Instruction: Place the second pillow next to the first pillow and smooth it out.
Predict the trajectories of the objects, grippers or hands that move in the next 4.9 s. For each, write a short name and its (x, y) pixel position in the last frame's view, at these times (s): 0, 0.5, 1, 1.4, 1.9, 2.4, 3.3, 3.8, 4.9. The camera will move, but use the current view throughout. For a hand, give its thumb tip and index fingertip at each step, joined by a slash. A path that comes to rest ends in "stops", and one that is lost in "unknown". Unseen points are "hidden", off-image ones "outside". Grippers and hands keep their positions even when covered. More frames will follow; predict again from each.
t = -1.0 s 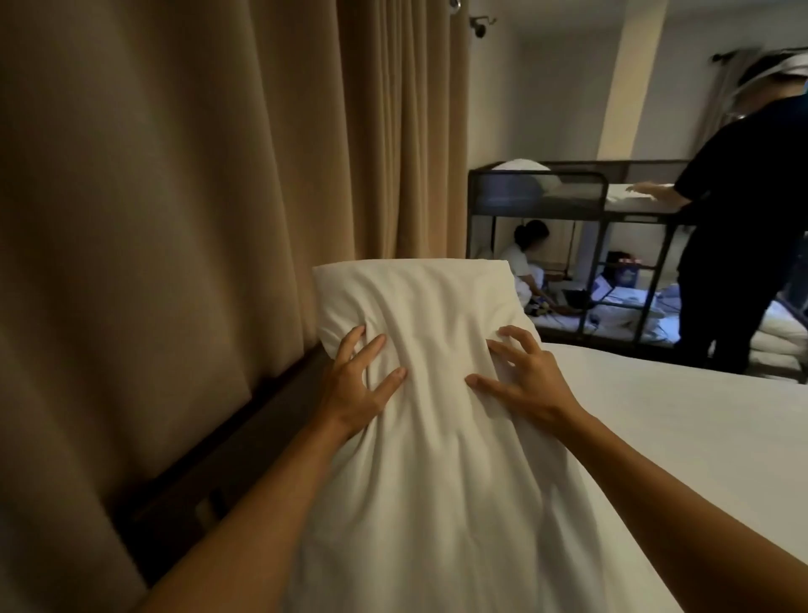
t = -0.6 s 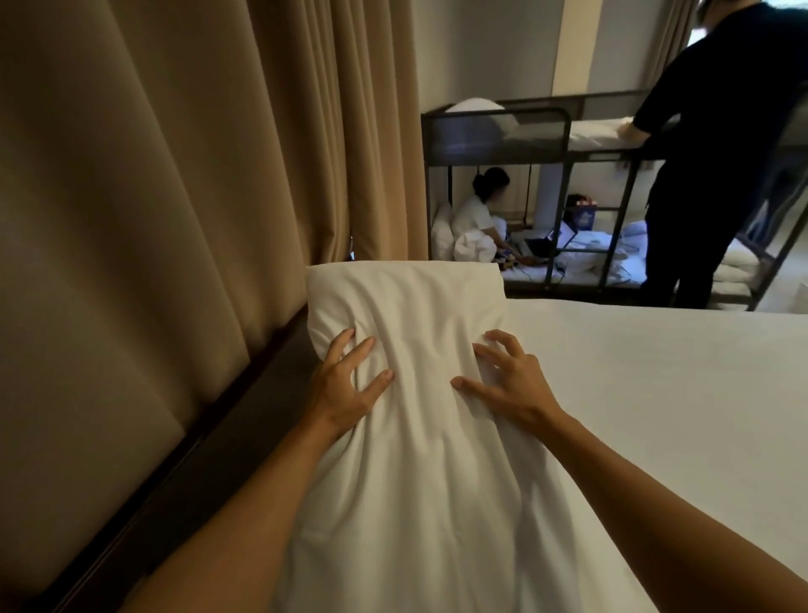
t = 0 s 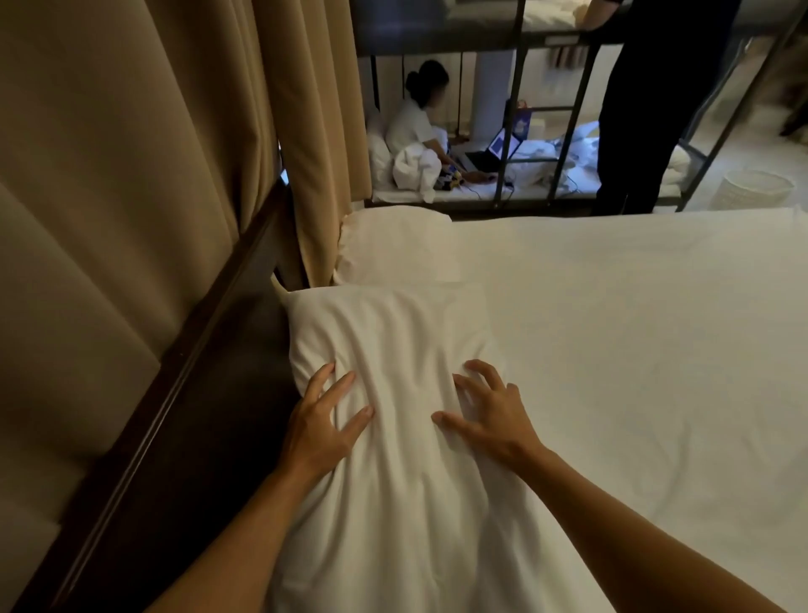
white pillow: (407, 436) (397, 456) (409, 466) (396, 469) (397, 474) stops
left hand: (368, 410)/(353, 374) (347, 429)/(339, 403) (362, 438)/(356, 414) (353, 435)/(347, 414) (335, 416)/(320, 392) (385, 380)/(382, 356) (372, 433)/(370, 410) (358, 459)/(354, 432) (309, 529)/(299, 509)
right hand: (435, 413)/(451, 376) (397, 438)/(419, 409) (411, 448)/(431, 420) (403, 448)/(422, 419) (438, 425)/(456, 402) (392, 382)/(403, 364) (394, 431)/(400, 406) (408, 465)/(417, 436) (461, 525)/(474, 487)

